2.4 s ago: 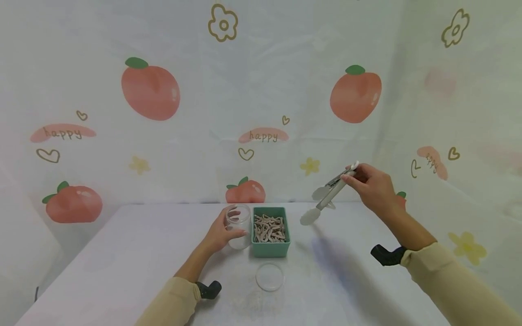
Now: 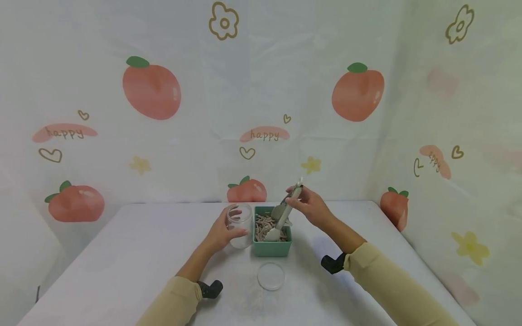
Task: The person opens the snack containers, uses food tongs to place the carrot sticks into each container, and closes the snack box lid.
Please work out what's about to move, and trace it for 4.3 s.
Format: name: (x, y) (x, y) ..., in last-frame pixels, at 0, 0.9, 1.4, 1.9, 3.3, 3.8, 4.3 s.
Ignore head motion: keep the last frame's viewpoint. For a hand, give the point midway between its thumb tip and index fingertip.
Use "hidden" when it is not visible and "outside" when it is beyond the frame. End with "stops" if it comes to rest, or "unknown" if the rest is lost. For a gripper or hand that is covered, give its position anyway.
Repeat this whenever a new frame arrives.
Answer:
metal food tongs with white tips: (286, 207) (292, 208) (286, 210) (290, 208) (295, 209) (300, 199) (303, 186)
bunch of pale snack sticks: hidden hidden hidden hidden (268, 219) (268, 208) (265, 195)
right hand: (284, 196) (287, 204) (284, 203) (288, 204) (290, 208) (296, 198) (296, 184)

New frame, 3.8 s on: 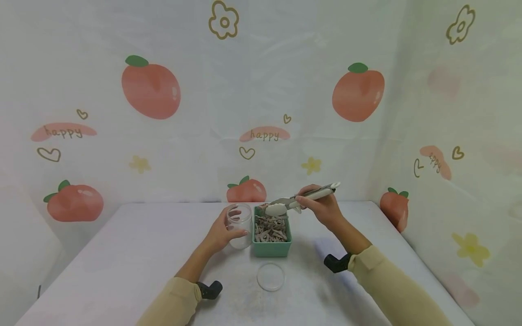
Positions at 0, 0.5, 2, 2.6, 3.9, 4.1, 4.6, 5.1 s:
metal food tongs with white tips: (300, 199) (303, 186) (272, 195) (283, 189) (293, 214) stops
bunch of pale snack sticks: (268, 208) (265, 195) (235, 214) hidden hidden hidden hidden hidden
right hand: (296, 198) (296, 185) (265, 194) (279, 187) (290, 211) stops

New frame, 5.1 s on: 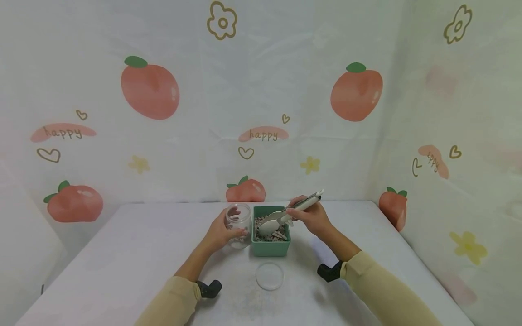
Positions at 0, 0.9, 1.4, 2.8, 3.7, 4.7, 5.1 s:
metal food tongs with white tips: (290, 212) (296, 201) (298, 188) (275, 189) (296, 195) (288, 212) (290, 214)
bunch of pale snack sticks: hidden (266, 216) (265, 204) (238, 208) hidden hidden hidden
right hand: (286, 210) (291, 198) (291, 185) (270, 186) (292, 193) (284, 211) (286, 212)

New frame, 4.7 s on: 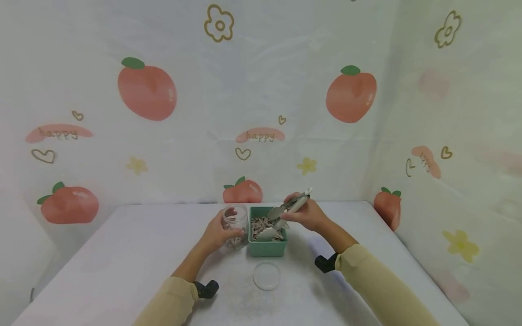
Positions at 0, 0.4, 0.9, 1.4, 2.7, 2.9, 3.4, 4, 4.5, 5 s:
metal food tongs with white tips: (285, 212) (286, 214) (287, 213) (284, 215) (287, 208) (290, 203) (295, 193) (283, 179) (270, 186) (272, 187)
bunch of pale snack sticks: hidden hidden hidden hidden (262, 223) (263, 219) (264, 208) (249, 195) (239, 204) hidden
right hand: (281, 211) (282, 212) (282, 211) (280, 212) (282, 206) (285, 202) (288, 191) (276, 177) (264, 185) (266, 184)

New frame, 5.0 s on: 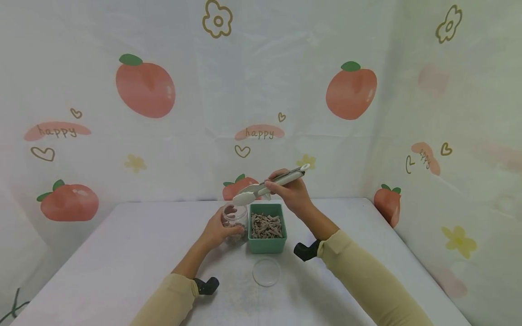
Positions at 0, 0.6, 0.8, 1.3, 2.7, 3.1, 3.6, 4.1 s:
metal food tongs with white tips: (271, 185) (287, 186) (290, 188) (295, 197) (281, 212) stops
right hand: (265, 182) (281, 183) (286, 186) (290, 195) (277, 210) stops

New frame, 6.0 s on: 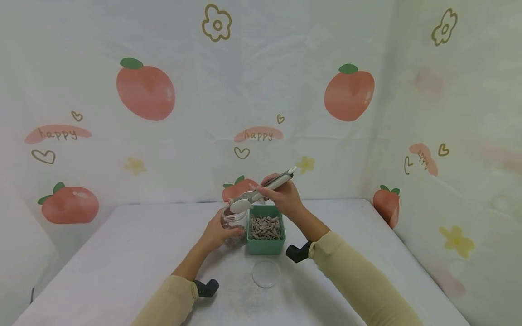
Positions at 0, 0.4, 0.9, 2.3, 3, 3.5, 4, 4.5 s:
metal food tongs with white tips: (263, 189) (264, 189) (275, 184) (288, 202) (285, 208) (287, 208) (290, 207) (296, 195)
bunch of pale snack sticks: hidden hidden hidden hidden hidden hidden (264, 224) (263, 212)
right hand: (257, 188) (258, 187) (270, 181) (284, 199) (281, 208) (282, 208) (285, 205) (290, 194)

